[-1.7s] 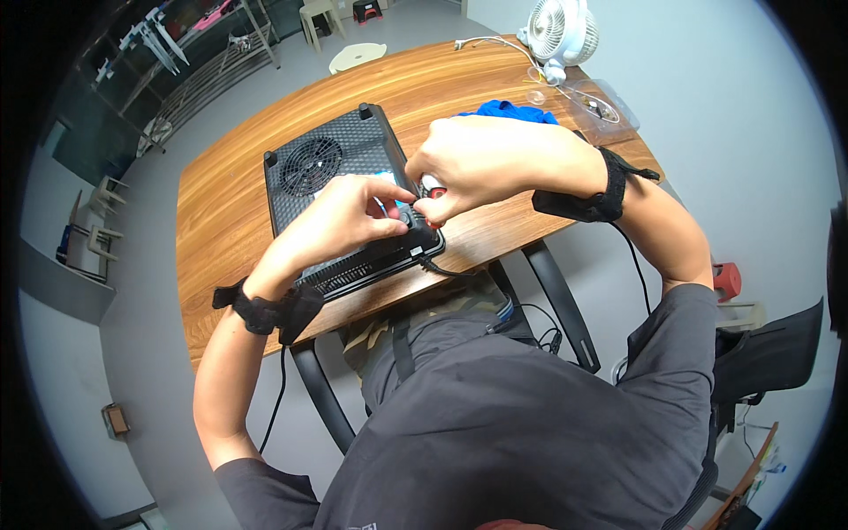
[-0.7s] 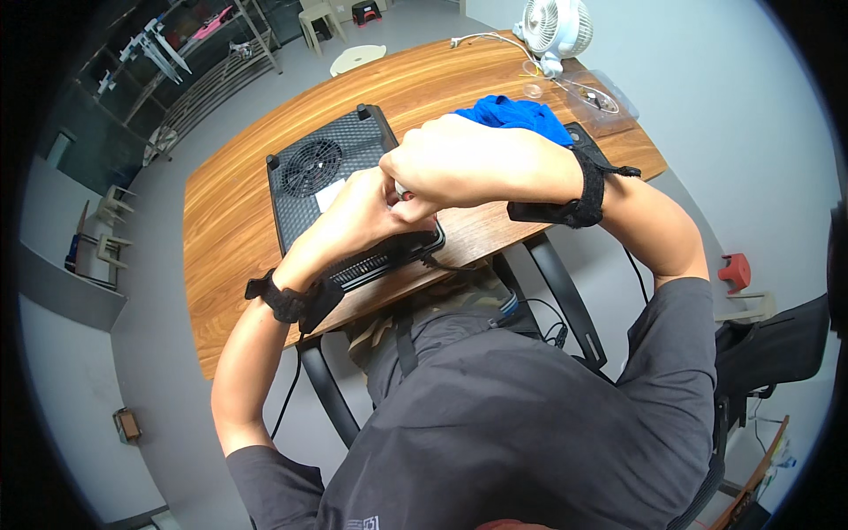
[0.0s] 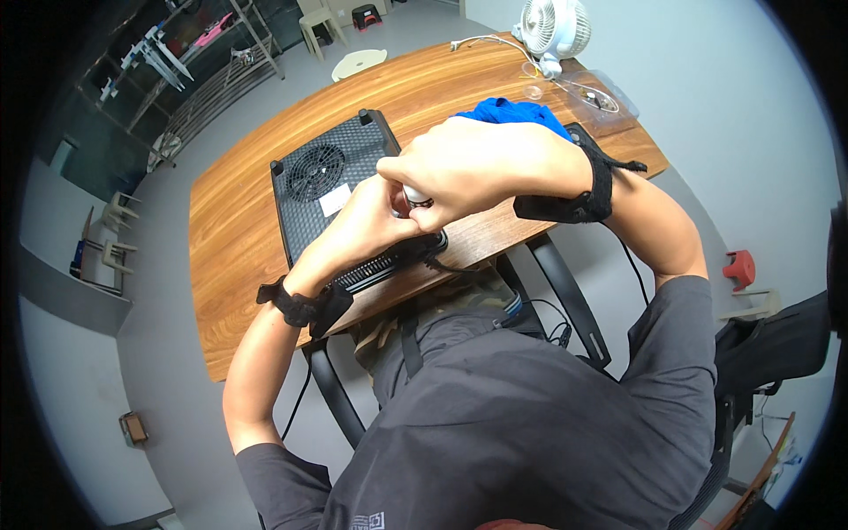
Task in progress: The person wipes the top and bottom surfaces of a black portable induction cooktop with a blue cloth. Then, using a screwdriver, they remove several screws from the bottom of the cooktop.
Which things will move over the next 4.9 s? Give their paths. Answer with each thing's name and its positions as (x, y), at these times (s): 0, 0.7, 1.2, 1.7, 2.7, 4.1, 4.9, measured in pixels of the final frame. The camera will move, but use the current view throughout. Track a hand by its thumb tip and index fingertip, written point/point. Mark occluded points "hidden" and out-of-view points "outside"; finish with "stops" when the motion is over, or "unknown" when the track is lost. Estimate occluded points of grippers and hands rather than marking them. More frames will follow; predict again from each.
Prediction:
right hand: (411, 217)/(410, 181) (412, 204)/(411, 172) (409, 198)/(407, 169) (412, 203)/(404, 175) (412, 203)/(406, 176) (407, 200)/(390, 176) (412, 205)/(394, 181)

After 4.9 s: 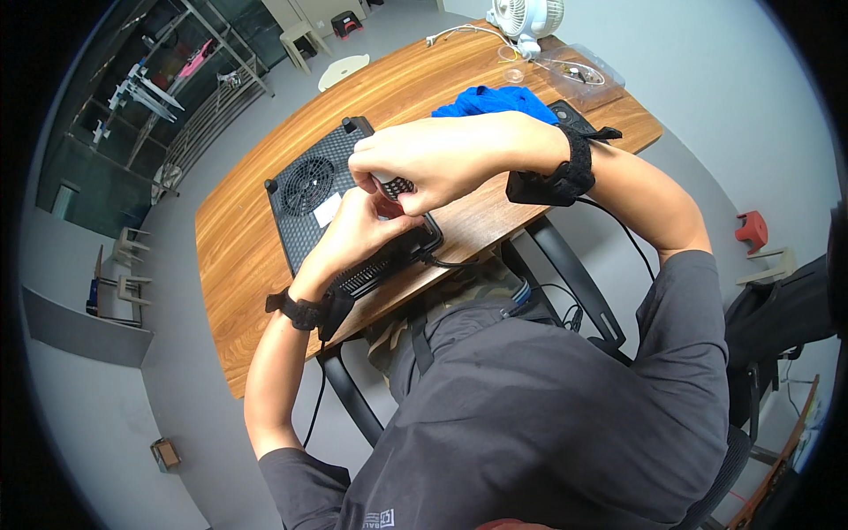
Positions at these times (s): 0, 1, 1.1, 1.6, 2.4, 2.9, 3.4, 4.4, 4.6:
stars-and-stripes handled screwdriver: (396, 193) (393, 171) (384, 160) (291, 184) (247, 287) (264, 300) (267, 305) (278, 317) (271, 308)
left hand: (415, 218)/(406, 212) (411, 232)/(414, 208) (407, 232)/(410, 214) (312, 256)/(308, 248) (280, 301)/(278, 296) (289, 303)/(288, 292) (288, 311)/(286, 291) (305, 322)/(300, 299) (303, 314)/(298, 293)
right hand: (399, 206)/(378, 185) (386, 186)/(364, 147) (380, 175)/(357, 139) (293, 178)/(280, 149) (250, 293)/(234, 279) (268, 310)/(249, 295) (271, 317)/(252, 299) (271, 319)/(260, 311) (270, 321)/(264, 290)

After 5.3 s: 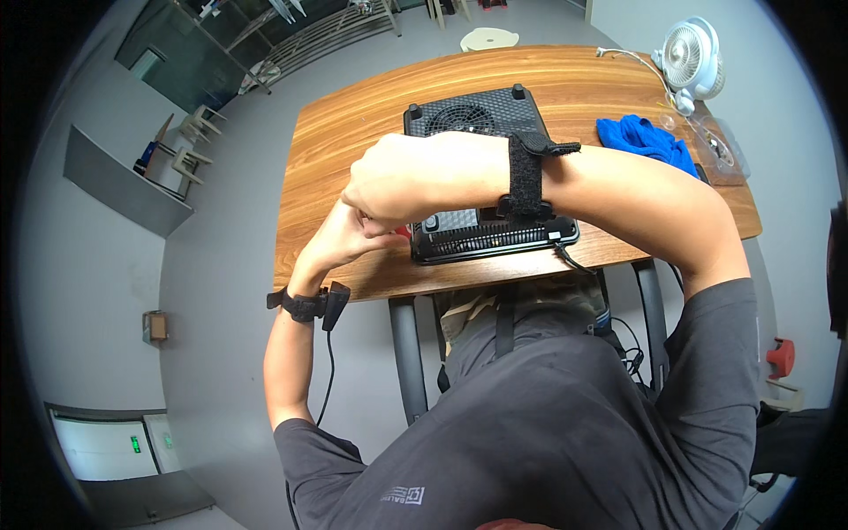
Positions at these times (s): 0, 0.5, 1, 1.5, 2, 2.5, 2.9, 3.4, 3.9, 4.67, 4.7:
left hand: (399, 240)/(399, 223) (404, 245)/(400, 226) (411, 235)/(403, 213) (407, 241)/(403, 220) (408, 241)/(399, 223) (406, 257)/(405, 241) (411, 258)/(408, 246) (408, 254)/(404, 247) (408, 258)/(404, 244) (406, 254)/(396, 249) (405, 255)/(396, 251)
right hand: (384, 216)/(374, 204) (380, 222)/(371, 202) (378, 216)/(367, 202) (381, 215)/(372, 203) (380, 212)/(378, 189) (370, 236)/(358, 213) (382, 229)/(381, 199) (390, 227)/(375, 208) (386, 236)/(375, 224) (385, 224)/(386, 195) (385, 225)/(389, 199)

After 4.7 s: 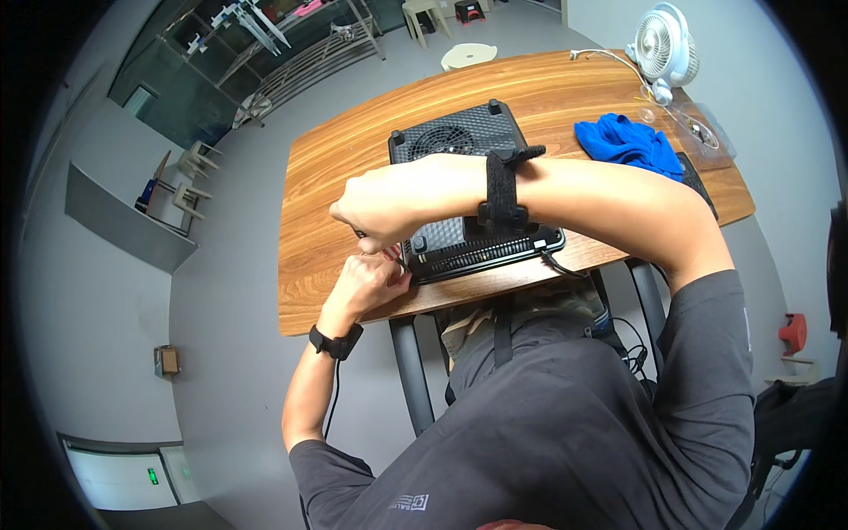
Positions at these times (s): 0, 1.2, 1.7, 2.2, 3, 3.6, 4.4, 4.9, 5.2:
stars-and-stripes handled screwdriver: (383, 246) (363, 199) (376, 187) (378, 179) (409, 98) (510, 56) (503, 54) (500, 60) (496, 64)
left hand: (401, 275)/(392, 272) (378, 251)/(377, 241) (356, 245)/(356, 241) (354, 252)/(351, 249) (411, 250)/(409, 217) (419, 235)/(434, 194) (410, 257)/(428, 212) (423, 182)/(420, 145) (473, 108)/(469, 91)
right hand: (376, 249)/(378, 224) (359, 198)/(353, 175) (373, 186)/(367, 162) (374, 183)/(371, 156) (400, 98)/(405, 68) (494, 39)/(510, 31) (494, 48)/(501, 40) (490, 56)/(498, 49) (480, 61)/(495, 51)

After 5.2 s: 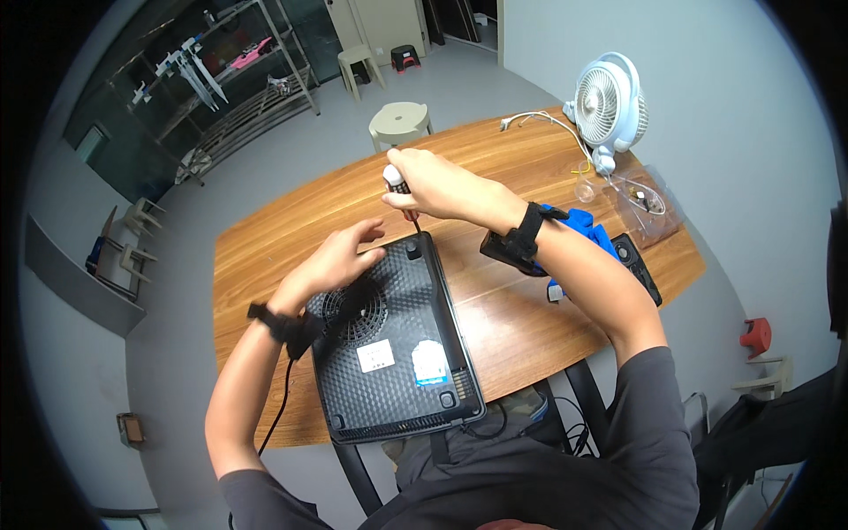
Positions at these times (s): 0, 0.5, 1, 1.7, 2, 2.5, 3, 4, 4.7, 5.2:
stars-and-stripes handled screwdriver: (404, 199) (404, 197) (413, 196) (319, 219) (287, 243) (283, 244) (280, 247) (281, 249) (283, 253) (291, 247)
left hand: (382, 252)/(378, 221) (416, 233)/(420, 226) (424, 231)/(427, 225) (339, 242)/(341, 246) (305, 261)/(310, 263) (306, 256)/(312, 261) (304, 261)/(310, 265) (305, 264)/(309, 263) (310, 265)/(315, 260) (312, 266)/(311, 268)
right hand: (385, 198)/(402, 179) (384, 199)/(400, 174) (393, 196)/(412, 174) (297, 216)/(317, 194) (268, 247)/(281, 222) (264, 247)/(281, 221) (262, 249)/(279, 225) (266, 253)/(279, 231) (271, 257)/(283, 236) (269, 254)/(299, 220)

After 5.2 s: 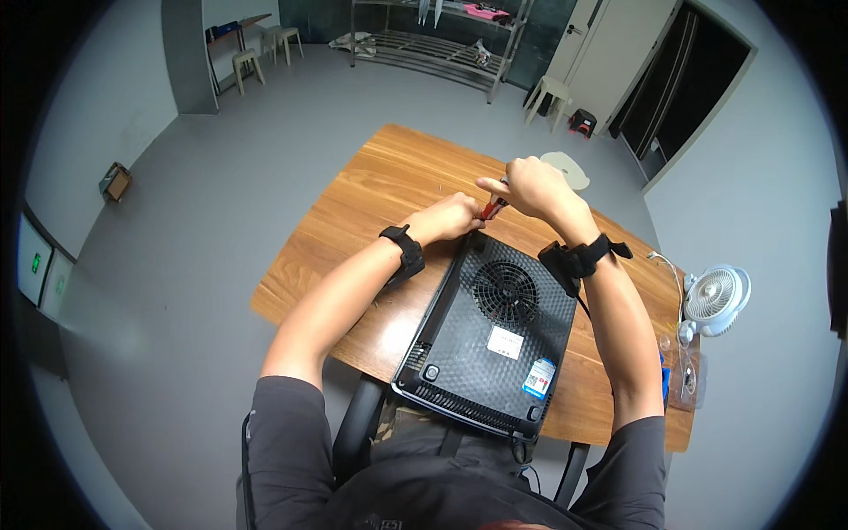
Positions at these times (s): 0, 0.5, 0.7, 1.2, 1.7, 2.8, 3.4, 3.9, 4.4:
left hand: (481, 227)/(474, 226) (497, 220)/(488, 211) (500, 217)/(494, 207) (501, 217)/(496, 203) (495, 217)/(492, 204) (497, 218)/(485, 207) (496, 221)/(489, 207) (474, 222)/(475, 220) (467, 220)/(470, 223)
right hand: (480, 190)/(517, 190) (487, 193)/(502, 178) (492, 185)/(522, 185) (497, 184)/(520, 179) (487, 183)/(512, 179) (495, 181)/(511, 175) (493, 190)/(507, 170) stops

